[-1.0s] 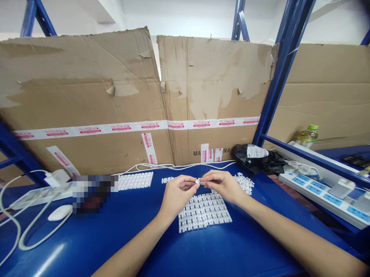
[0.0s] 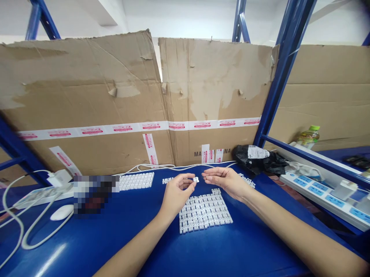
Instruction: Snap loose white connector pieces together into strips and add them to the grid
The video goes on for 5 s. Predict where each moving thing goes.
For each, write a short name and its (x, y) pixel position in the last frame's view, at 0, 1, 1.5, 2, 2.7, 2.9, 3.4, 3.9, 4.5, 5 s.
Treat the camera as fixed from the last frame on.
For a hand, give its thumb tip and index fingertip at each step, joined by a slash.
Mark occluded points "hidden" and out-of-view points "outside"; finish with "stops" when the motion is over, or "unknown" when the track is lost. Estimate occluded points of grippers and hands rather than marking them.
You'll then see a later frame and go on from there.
small white connector piece: (196, 179) (205, 186) (182, 175) hidden hidden hidden (160, 182) stops
small white connector piece: (218, 191) (218, 191) (218, 191) (218, 191) (218, 191) (216, 189) hidden hidden (198, 187) (195, 185)
small white connector piece: (214, 192) (214, 192) (214, 192) (214, 192) (214, 192) (212, 190) (207, 187) (202, 185) stops
tiny white plastic inserts: hidden hidden hidden hidden hidden hidden hidden hidden (218, 173) (207, 178)
left hand: (197, 183)/(196, 177) (207, 191)/(207, 183) (185, 176)/(183, 171) (159, 178)/(164, 178) (162, 175)/(166, 175) (174, 175)/(178, 174) (204, 187)/(211, 189) (192, 183)/(198, 182) (198, 188)/(201, 181) (196, 187)/(197, 175)
right hand: (208, 180)/(205, 174) (205, 187)/(207, 182) (207, 177)/(207, 177) (208, 178)/(207, 180) (219, 186)/(213, 189) (215, 188)/(210, 192) (229, 183)/(220, 183) (234, 180)/(226, 184) (217, 174)/(215, 172) (207, 181)/(207, 178)

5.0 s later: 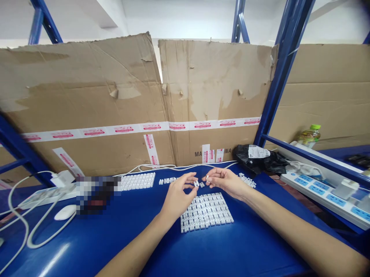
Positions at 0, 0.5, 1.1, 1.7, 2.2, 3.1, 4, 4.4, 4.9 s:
small white connector piece: (196, 185) (197, 183) (199, 183) (200, 181) (197, 181) (199, 183) (203, 186) (201, 186) (193, 176)
left hand: (197, 187)/(198, 174) (198, 187)/(199, 174) (200, 187)/(201, 173) (201, 185)/(198, 172) (199, 184)/(196, 173) (200, 186)/(199, 174) (204, 189)/(203, 174) (204, 187)/(202, 173) (194, 179)/(198, 168)
right hand: (208, 180)/(207, 178) (207, 179)/(205, 176) (205, 182)/(202, 181) (207, 175)/(207, 175) (212, 171)/(211, 172) (208, 178)/(207, 175) (204, 182)/(202, 184) (202, 182)/(203, 186) (207, 176)/(206, 176)

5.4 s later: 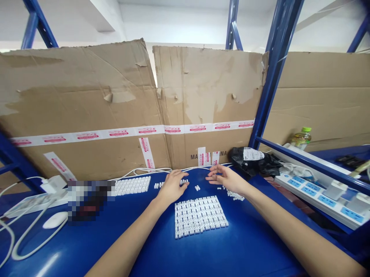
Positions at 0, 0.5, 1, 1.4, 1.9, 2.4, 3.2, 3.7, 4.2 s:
left hand: (188, 182)/(191, 176) (196, 187)/(200, 182) (195, 187)/(195, 175) (201, 191)/(199, 181) (201, 189)/(199, 181) (196, 187)/(196, 182) (199, 188)/(196, 180) stops
right hand: (211, 178)/(211, 172) (220, 187)/(216, 190) (207, 181)/(206, 178) (201, 185)/(202, 180) (201, 185)/(200, 181) (204, 180)/(202, 176) (204, 184)/(202, 187) stops

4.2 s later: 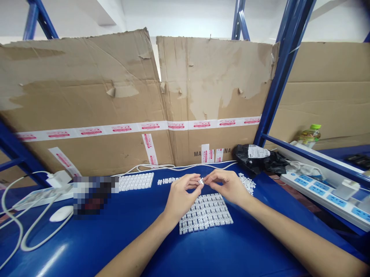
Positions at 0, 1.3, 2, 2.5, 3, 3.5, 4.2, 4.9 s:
strip of white connectors: (173, 180) (173, 180) (171, 178) (175, 179) (176, 182) (177, 184) (177, 187) (179, 188)
left hand: (203, 186)/(202, 177) (181, 178)/(183, 172) (161, 183)/(170, 180) (169, 181)/(174, 180) (174, 184)/(174, 183) (173, 188)/(176, 181) (167, 192)/(173, 185) (159, 192)/(163, 187)
right hand: (208, 182)/(206, 186) (204, 183)/(200, 174) (190, 182)/(183, 175) (187, 180)/(182, 179) (183, 184)/(184, 182) (185, 187)/(183, 182) (189, 190)/(185, 185) (201, 179)/(193, 178)

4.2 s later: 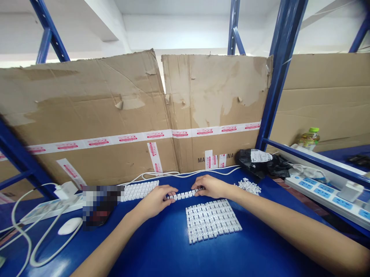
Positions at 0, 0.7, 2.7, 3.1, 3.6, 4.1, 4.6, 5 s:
strip of white connectors: (184, 195) (186, 195) (134, 203) (136, 202) hidden hidden hidden hidden
left hand: (175, 200)/(180, 193) (166, 200)/(170, 195) (115, 209)/(120, 206) (117, 206)/(121, 197) (148, 200)/(150, 187) (153, 197)/(153, 184) (187, 200)/(191, 198) (187, 207)/(192, 201)
right hand: (195, 197)/(191, 192) (207, 186)/(199, 185) (152, 204)/(147, 204) (155, 203)/(149, 196) (186, 194)/(179, 186) (213, 189)/(206, 182) (237, 182)/(230, 183) (230, 188)/(223, 189)

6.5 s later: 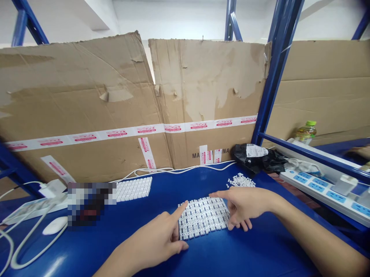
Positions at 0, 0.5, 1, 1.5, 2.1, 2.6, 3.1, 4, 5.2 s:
large grid of white connectors: (203, 217) (204, 217) (202, 214) (198, 199) (194, 183) (193, 180) stops
small white connector piece: hidden hidden hidden hidden hidden hidden (178, 195) (192, 201) (193, 199)
tiny white plastic inserts: hidden hidden hidden hidden hidden hidden hidden (204, 201) (196, 198)
left hand: (187, 247)/(186, 203) (187, 248)/(188, 204) (185, 236)/(186, 200) (184, 215)/(184, 186) (183, 196)/(182, 174) (180, 194)/(180, 178) (177, 198)/(179, 198) (194, 205)/(191, 195) (198, 204)/(194, 199)
right hand: (232, 232)/(208, 197) (232, 231)/(208, 197) (231, 225)/(207, 195) (221, 212)/(205, 185) (214, 188)/(200, 171) (218, 176)/(210, 167) (233, 187)/(228, 191) (202, 197)/(199, 195) (198, 201)/(196, 199)

